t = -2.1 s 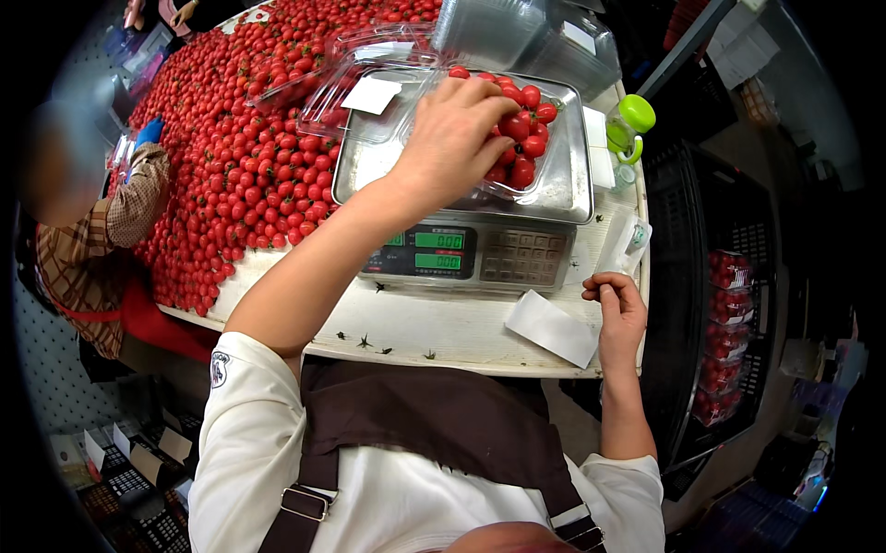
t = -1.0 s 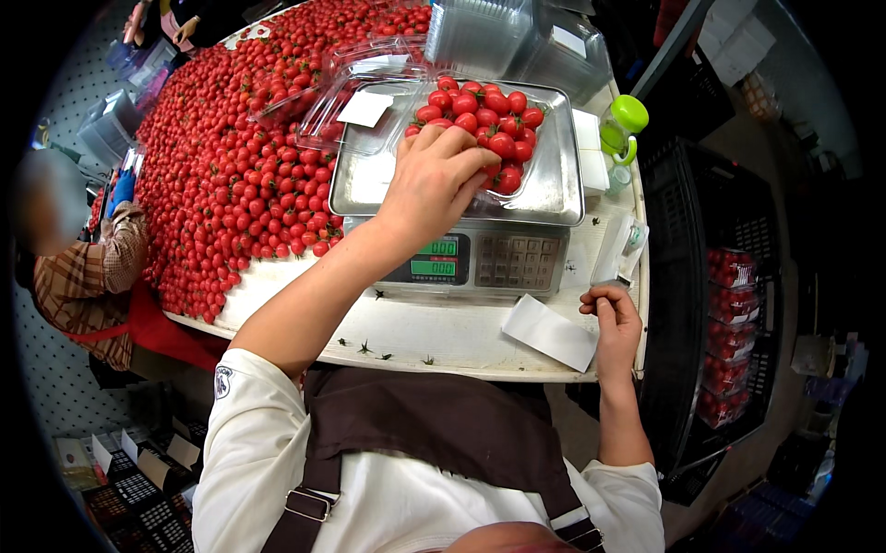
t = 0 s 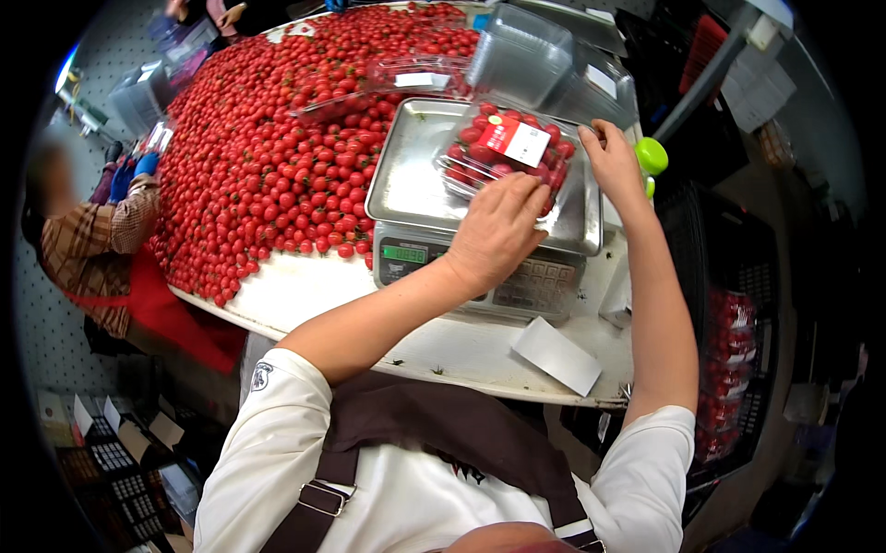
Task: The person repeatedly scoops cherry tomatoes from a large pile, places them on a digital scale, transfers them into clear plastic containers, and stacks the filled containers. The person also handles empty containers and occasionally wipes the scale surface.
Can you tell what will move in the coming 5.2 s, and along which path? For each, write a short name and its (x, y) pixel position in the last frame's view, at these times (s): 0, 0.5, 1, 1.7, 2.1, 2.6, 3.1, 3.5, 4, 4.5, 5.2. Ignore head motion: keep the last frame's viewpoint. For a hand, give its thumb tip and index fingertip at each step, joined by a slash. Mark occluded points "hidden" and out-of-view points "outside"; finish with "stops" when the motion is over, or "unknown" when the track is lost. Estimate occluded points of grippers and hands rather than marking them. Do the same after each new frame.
labelled clamshell box packed with tomatoes: (508, 156) (506, 149) (502, 151) (502, 151) (502, 151) (505, 144) (498, 148) (499, 150) (499, 150) (503, 152) (498, 124)
strip of clear tape: hidden hidden hidden (604, 380) (583, 379) (572, 256) (561, 263) (561, 268) (570, 304) (566, 303) hidden
white paper liner sheet: hidden hidden hidden hidden hidden (550, 317) (541, 268) (550, 260) (546, 333) (571, 334) (571, 334)
left hand: (533, 233)/(548, 189) (476, 210)/(497, 178) (543, 324)/(573, 308) (605, 325)/(602, 322) (615, 319)/(613, 328) (538, 142)/(524, 137) (498, 214)/(495, 198) (542, 265)/(533, 246) (549, 376)/(564, 355) (487, 211)/(493, 154) (460, 100)/(455, 95)
right hand: (583, 131)/(591, 135) (569, 143)/(576, 168) (627, 291)/(645, 301) (589, 419)/(579, 423) (566, 416)/(558, 425) (570, 288)/(564, 306) (561, 264)/(559, 282) (565, 264)/(562, 284) (572, 262)/(569, 281) (566, 263)/(564, 280) (523, 152)/(526, 173)

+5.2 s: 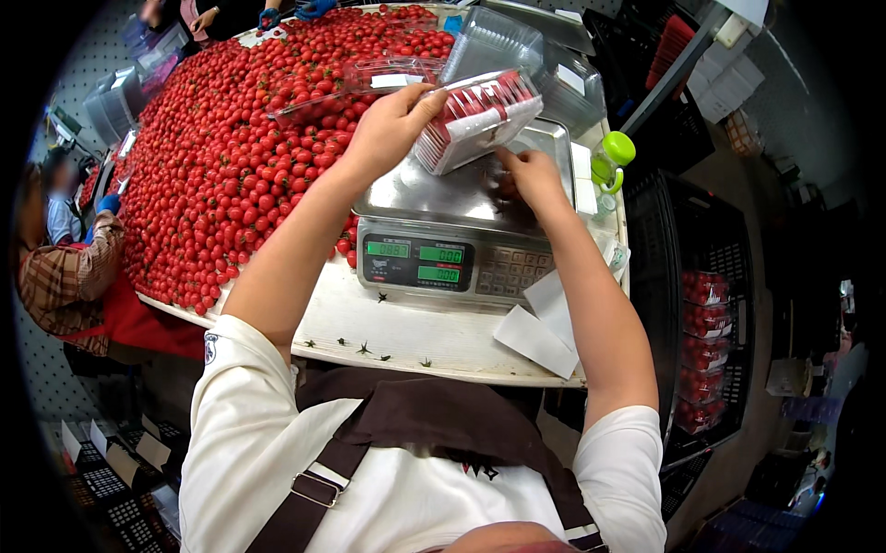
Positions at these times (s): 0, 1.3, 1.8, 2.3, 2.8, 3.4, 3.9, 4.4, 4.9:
labelled clamshell box packed with tomatoes: (478, 120) (693, 259) hidden hidden hidden hidden hidden hidden hidden
clear hinged plastic container: (343, 91) (343, 91) (343, 91) (362, 85) (377, 86) (390, 51) (489, 75) (519, 82) (541, 120)
boxful of cherry tomatoes: (307, 100) (307, 100) (307, 100) (315, 92) (326, 94) (323, 71) (405, 74) (442, 100) (460, 181)
left hand: (444, 97)/(437, 93) (409, 297)/(422, 277) (342, 218)/(345, 200) (277, 87)/(285, 100) (294, 88)/(299, 94) (288, 76)/(301, 75) (376, 89)/(375, 73) (393, 99)/(391, 56) (408, 127)/(426, 70)
right hand: (499, 146)/(502, 167) (713, 238)/(720, 252) (687, 243)/(689, 243) (567, 127)/(555, 125) (431, 80)/(441, 85) outside (576, 41)/(573, 41) (601, 97)/(597, 91) (617, 121)/(616, 113)

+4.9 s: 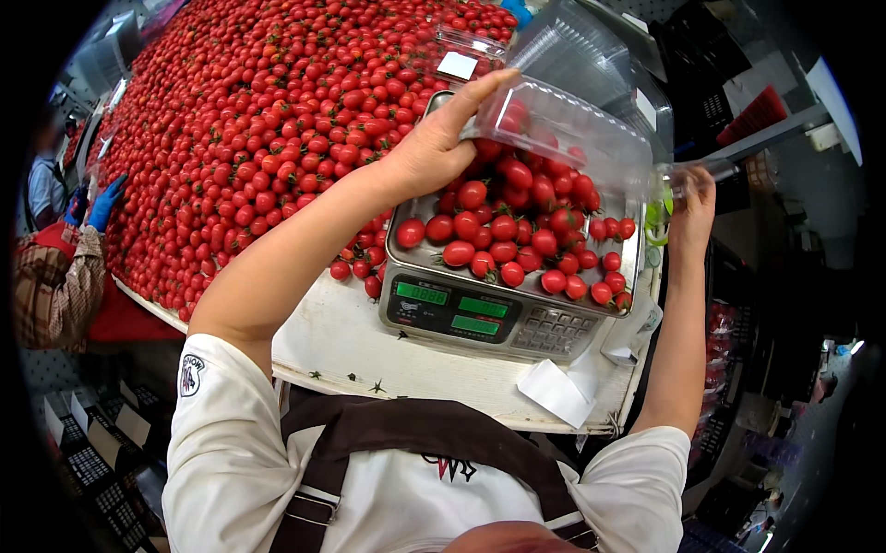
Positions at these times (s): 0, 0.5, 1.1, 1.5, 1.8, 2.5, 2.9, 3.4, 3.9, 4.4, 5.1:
clear hinged plastic container: (602, 145) (631, 175) (664, 163) (696, 214) (685, 207) (662, 179) (657, 139) (464, 91) (272, 318) (290, 271) (288, 292)
boxful of cherry tomatoes: (519, 221) (516, 208) (516, 208) (516, 208) (516, 208) (516, 208) (516, 208) (516, 208) (516, 208) (531, 202) (532, 202)
single red cherry tomato: hidden hidden hidden hidden outside (275, 59) hidden hidden hidden hidden hidden
left hand: (468, 141)/(513, 73) (463, 126)/(514, 97) (287, 11)/outside (306, 10)/outside (311, 4)/outside (276, 70)/(291, 41) (288, 119)/(285, 69) (214, 186)/(162, 110) (209, 327)/(198, 296) (241, 306)/(223, 290) (328, 298)/(318, 264)
right hand: (687, 177)/(689, 167) (719, 224)/(725, 213) (711, 271)/(719, 254) (712, 286)/(719, 273) (709, 280)/(718, 266) (699, 266)/(704, 254) (708, 241)/(715, 237) (716, 185)/(713, 148) (230, 196)/(225, 129) (470, 218)/(466, 171) (617, 208)/(623, 175)

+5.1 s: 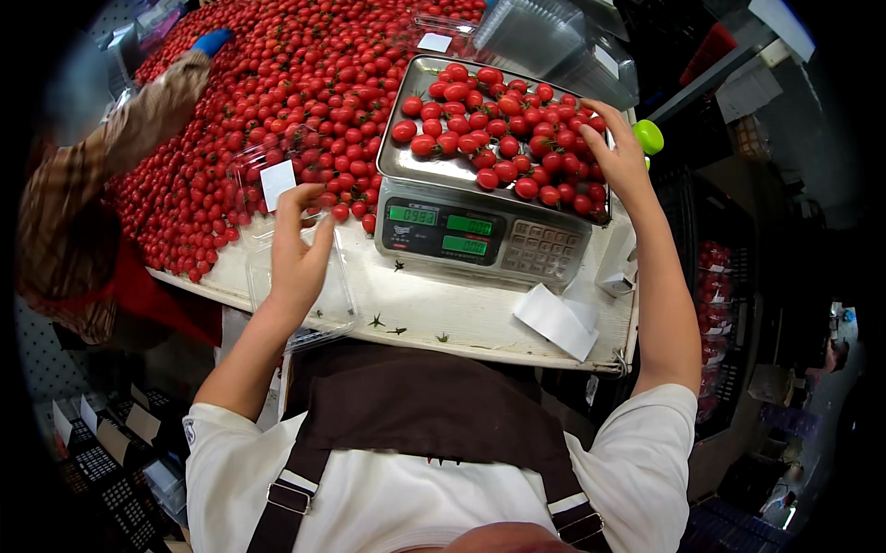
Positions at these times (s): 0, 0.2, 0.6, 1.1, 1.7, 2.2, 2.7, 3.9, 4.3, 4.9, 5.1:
small handful of cherry tomatoes: hidden hidden hidden (541, 131) (455, 311) (471, 312) (469, 314) (482, 313) stops
small handful of cherry tomatoes: hidden hidden hidden hidden hidden hidden (434, 131) (448, 317) (433, 310) stops
left hand: (328, 217)/(321, 187) (393, 165)/(393, 137) (487, 100)/(486, 78) (468, 106)/(467, 84) (394, 153)/(398, 122) (421, 154)/(419, 118) (448, 157)/(452, 134) (454, 319)/(456, 302) (388, 162)/(391, 146) (429, 144)/(421, 125) (427, 132)/(411, 123)
right hand: (580, 129)/(583, 104) (567, 135)/(581, 107) (502, 157)/(506, 118) (536, 143)/(540, 119) (463, 319)/(457, 303) (474, 316)/(473, 296) (487, 319)/(484, 305) (564, 280)/(561, 269) (544, 215)/(547, 183) (520, 211)/(518, 188) (525, 196)/(522, 173)

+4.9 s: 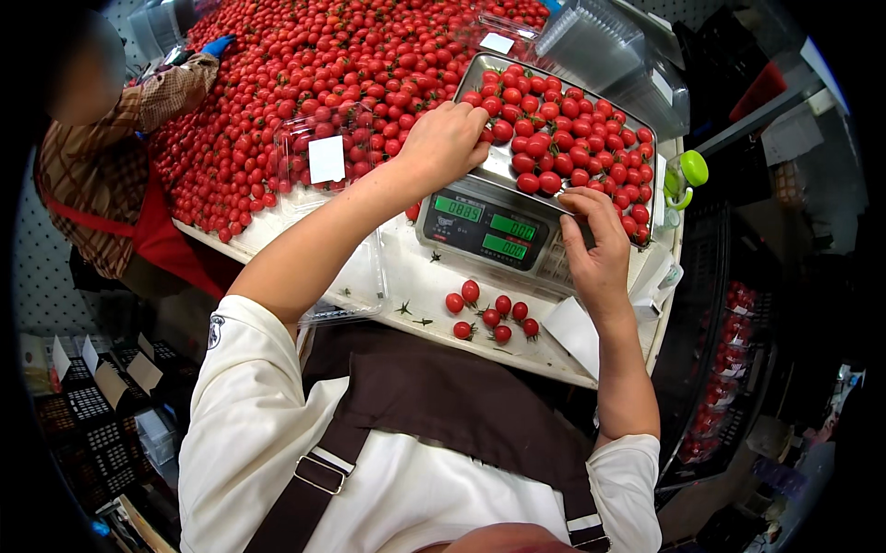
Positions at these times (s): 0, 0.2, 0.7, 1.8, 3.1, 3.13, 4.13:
white paper liner sheet: hidden hidden hidden hidden (611, 335) (611, 333) (395, 293)
white paper liner sheet: (574, 333) (574, 333) (574, 333) (574, 333) (675, 360) (676, 359) (547, 318)
left hand: (483, 141)/(477, 121) (483, 129)/(468, 118) (481, 172)/(483, 149) (507, 320)/(516, 314) (565, 336)/(570, 333) (565, 337)/(571, 333) (390, 276)/(397, 270)
right hand: (566, 221)/(567, 198) (572, 207)/(572, 183) (608, 292)/(611, 285) (603, 307)/(611, 308) (657, 357)/(655, 363) (658, 360)/(655, 365) (564, 324)/(561, 316)

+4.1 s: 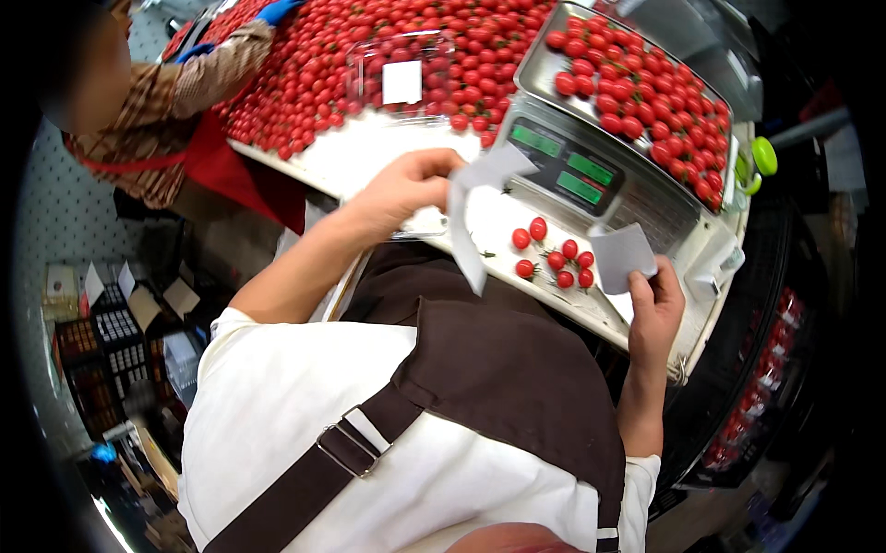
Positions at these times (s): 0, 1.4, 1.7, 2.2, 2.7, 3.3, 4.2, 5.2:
clear hinged plastic container: (401, 124) (405, 140) (411, 138) (416, 116) (411, 115) (417, 105) stops
white paper liner sheet: (471, 200) (395, 192) (392, 186) (393, 165) (391, 160) (390, 143) (384, 162) hidden
white paper liner sheet: (623, 257) (411, 197) (416, 187) (414, 163) (410, 160) (420, 150) (430, 158) (430, 158)
left hand: (464, 190)/(470, 188) (392, 191)/(389, 178) (370, 133)/(363, 132) (376, 98)/(377, 95) (400, 202)/(390, 191) (390, 196)/(378, 184) (556, 61)/(561, 40) (591, 107)/(601, 64)
right hand: (634, 273)/(632, 264) (443, 215)/(443, 198) (450, 150)/(466, 106) (452, 124)/(451, 98) (437, 193)/(449, 185) (411, 207)/(437, 197) (643, 96)/(659, 67) (652, 152)/(682, 110)

